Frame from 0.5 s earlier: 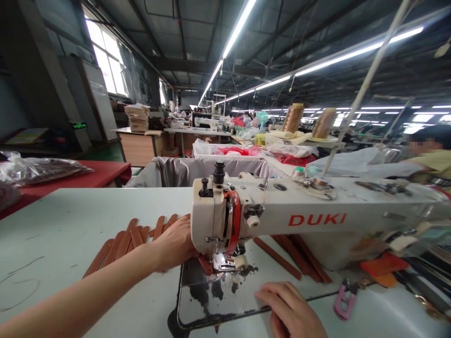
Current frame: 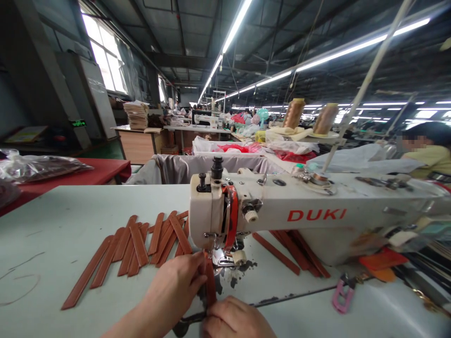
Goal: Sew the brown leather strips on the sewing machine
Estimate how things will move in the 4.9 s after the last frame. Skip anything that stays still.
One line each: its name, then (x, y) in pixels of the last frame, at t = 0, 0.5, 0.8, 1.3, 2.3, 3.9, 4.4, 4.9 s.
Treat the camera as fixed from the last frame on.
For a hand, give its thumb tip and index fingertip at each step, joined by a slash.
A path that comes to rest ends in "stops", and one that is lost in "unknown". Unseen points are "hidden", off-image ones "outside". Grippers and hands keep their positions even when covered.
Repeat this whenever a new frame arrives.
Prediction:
brown leather strip: (210, 280) (210, 290) (209, 292) (204, 262) (176, 236) stops
brown leather strip: (276, 253) (276, 253) (276, 253) (267, 250) (211, 289) (207, 258) (200, 261) (210, 286)
left hand: (200, 280)/(204, 280) (200, 292)/(220, 272) (203, 296)/(220, 272) (199, 293)/(219, 271) (180, 294)/(201, 268) (198, 284)/(219, 269) (197, 260)/(192, 258) (199, 291)/(202, 292)

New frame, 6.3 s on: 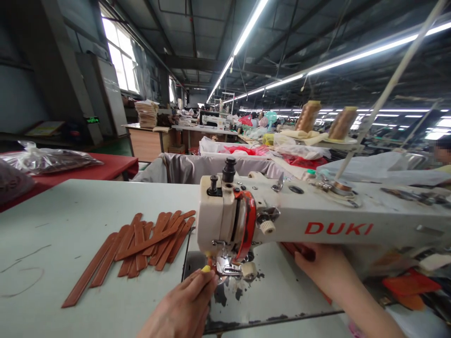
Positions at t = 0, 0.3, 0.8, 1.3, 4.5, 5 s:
brown leather strip: (212, 272) (217, 266) (184, 242) (178, 260) stops
brown leather strip: hidden hidden (277, 260) (278, 278) (215, 268) (211, 286)
left hand: (200, 302)/(224, 276) (194, 288)/(217, 273) (184, 257)/(204, 249) (251, 330)/(277, 317) (206, 299)/(224, 283) unknown
right hand: (298, 252)/(296, 256) (303, 265)/(288, 251) (302, 272)/(275, 252) (305, 276)/(288, 265) unknown

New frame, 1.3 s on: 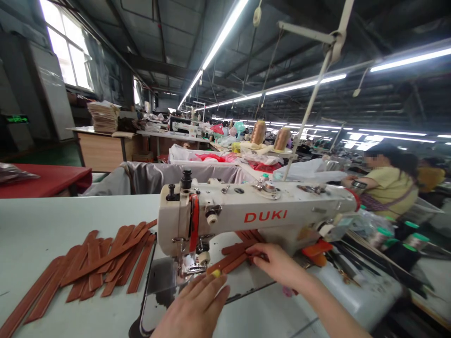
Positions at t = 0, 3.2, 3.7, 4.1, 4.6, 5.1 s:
brown leather strip: (231, 265) (172, 254) (170, 277) (168, 295) (170, 286) (162, 271)
left hand: (210, 313)/(230, 297) (168, 297)/(186, 280) unknown

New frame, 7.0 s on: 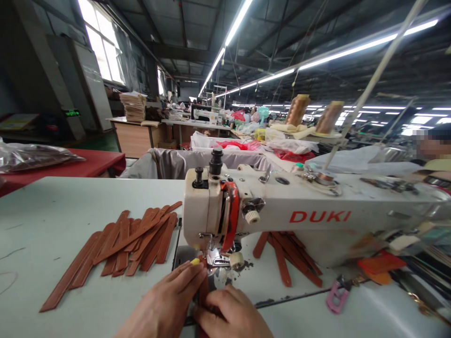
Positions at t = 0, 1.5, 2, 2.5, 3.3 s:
brown leather strip: (203, 296) (192, 254) (178, 273) (204, 283) (204, 297)
brown leather strip: (281, 262) (282, 253) (271, 259) stops
left hand: (189, 298)/(212, 273) (197, 239)/(195, 246) (189, 281)/(174, 295) (183, 292)/(198, 277) (189, 299)/(213, 274)
right hand: (204, 326)/(204, 306) (310, 260)/(286, 236) (286, 265)/(271, 240) (199, 334)/(203, 334) (227, 303)/(216, 295)

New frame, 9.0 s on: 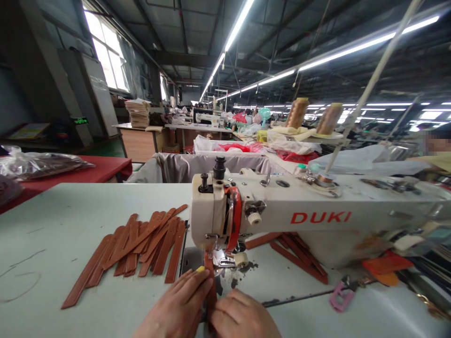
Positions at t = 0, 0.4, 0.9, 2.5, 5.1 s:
brown leather strip: (211, 287) (209, 286) (210, 287) (172, 241) (172, 241)
brown leather strip: (262, 240) (262, 240) (262, 240) (210, 292) (207, 283)
left hand: (196, 304)/(216, 282) (202, 295)/(223, 273) (204, 298)/(221, 283) (182, 296)/(207, 270) (184, 287)/(194, 282)
right hand: (215, 308)/(213, 326) (217, 302)/(211, 317) (222, 311)/(216, 310) (208, 316)/(203, 309) (193, 328)/(204, 330)

